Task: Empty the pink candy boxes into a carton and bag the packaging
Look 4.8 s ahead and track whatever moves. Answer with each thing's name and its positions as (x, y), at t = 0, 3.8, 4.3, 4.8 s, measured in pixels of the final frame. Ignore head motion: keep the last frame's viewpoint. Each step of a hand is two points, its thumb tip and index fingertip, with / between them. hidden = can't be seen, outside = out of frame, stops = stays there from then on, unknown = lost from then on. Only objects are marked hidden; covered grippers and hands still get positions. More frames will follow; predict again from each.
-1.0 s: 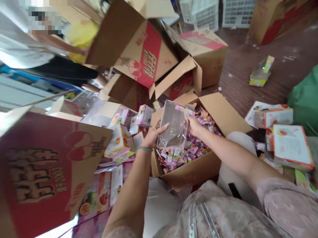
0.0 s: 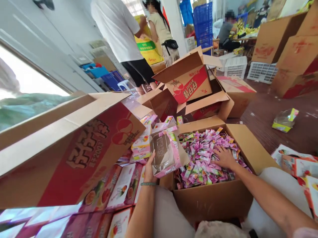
left hand: (155, 154)/(156, 149) (161, 150)/(163, 147) (160, 151)/(161, 147) unknown
right hand: (212, 161)/(212, 151) (221, 162)/(214, 154) (221, 162)/(215, 154) (212, 167)/(209, 154)

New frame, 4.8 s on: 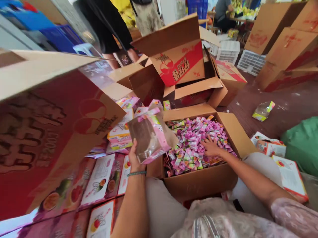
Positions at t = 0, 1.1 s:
right hand: (202, 155)/(199, 142) (185, 134)/(187, 129)

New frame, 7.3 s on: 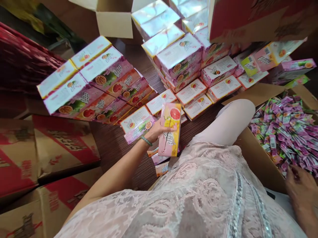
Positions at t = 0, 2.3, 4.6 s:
pink and yellow grapefruit candy box: (170, 129) (311, 128) outside
left hand: (175, 131)/(174, 122) (304, 107)/(306, 114) unknown
right hand: (287, 166)/(286, 160) outside outside

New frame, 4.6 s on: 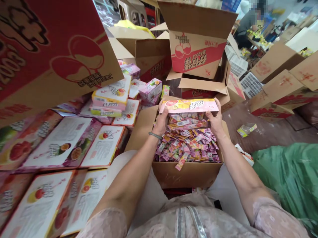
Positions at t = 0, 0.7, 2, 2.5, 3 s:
pink and yellow grapefruit candy box: (189, 111) (189, 109) (191, 118) (186, 108) (166, 94)
right hand: (205, 110)/(212, 95) (209, 109)/(213, 94) (174, 132)/(165, 125) (179, 124)/(180, 115) (185, 144)/(175, 139)

